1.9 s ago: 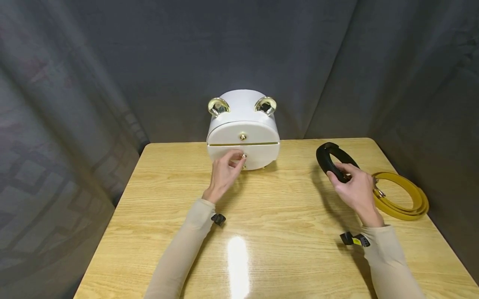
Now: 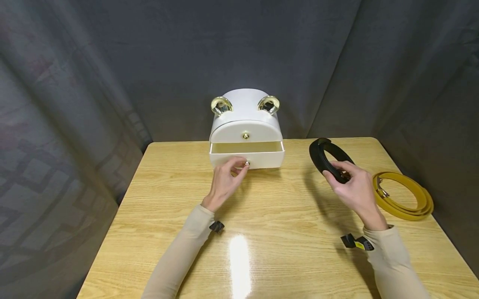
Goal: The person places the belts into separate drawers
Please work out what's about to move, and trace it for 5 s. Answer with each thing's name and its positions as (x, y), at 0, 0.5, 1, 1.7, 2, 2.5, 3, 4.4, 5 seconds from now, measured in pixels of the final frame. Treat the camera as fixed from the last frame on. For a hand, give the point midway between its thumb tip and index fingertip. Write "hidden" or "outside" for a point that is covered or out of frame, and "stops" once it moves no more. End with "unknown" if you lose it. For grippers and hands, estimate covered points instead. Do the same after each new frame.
black coiled belt: (332, 159) (330, 159) (329, 158) (326, 157) (323, 156) (316, 155) (310, 154) (279, 157) (264, 159)
white rectangular middle drawer: (247, 157) (247, 158) (248, 160) (248, 163) (248, 164) (249, 165) (246, 171) stops
left hand: (250, 166) (250, 168) (251, 172) (251, 177) (251, 179) (251, 181) (240, 174) (210, 156) (210, 156)
right hand: (332, 170) (332, 170) (330, 169) (327, 169) (323, 169) (318, 169) (312, 169) (284, 171) (270, 172)

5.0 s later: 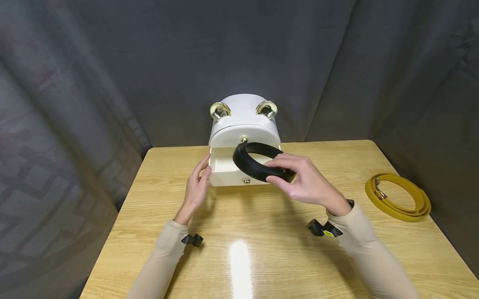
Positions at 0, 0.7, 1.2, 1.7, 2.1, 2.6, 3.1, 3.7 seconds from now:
black coiled belt: (263, 162) (251, 162) (250, 160) (249, 159) (248, 159) (247, 159) stops
right hand: (268, 175) (260, 170) (257, 167) (254, 164) (253, 163) (252, 162) stops

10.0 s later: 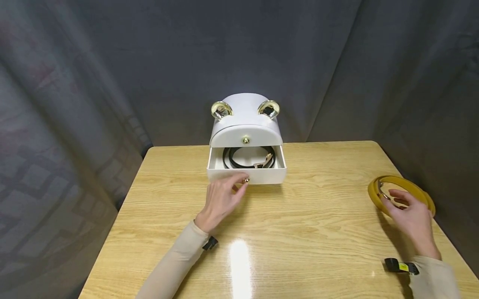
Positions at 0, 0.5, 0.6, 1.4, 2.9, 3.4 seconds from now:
white rectangular middle drawer: (246, 172) (247, 170) (247, 169) (246, 165) (246, 159) (248, 157)
left hand: (250, 181) (250, 179) (250, 178) (249, 173) (249, 165) (250, 162)

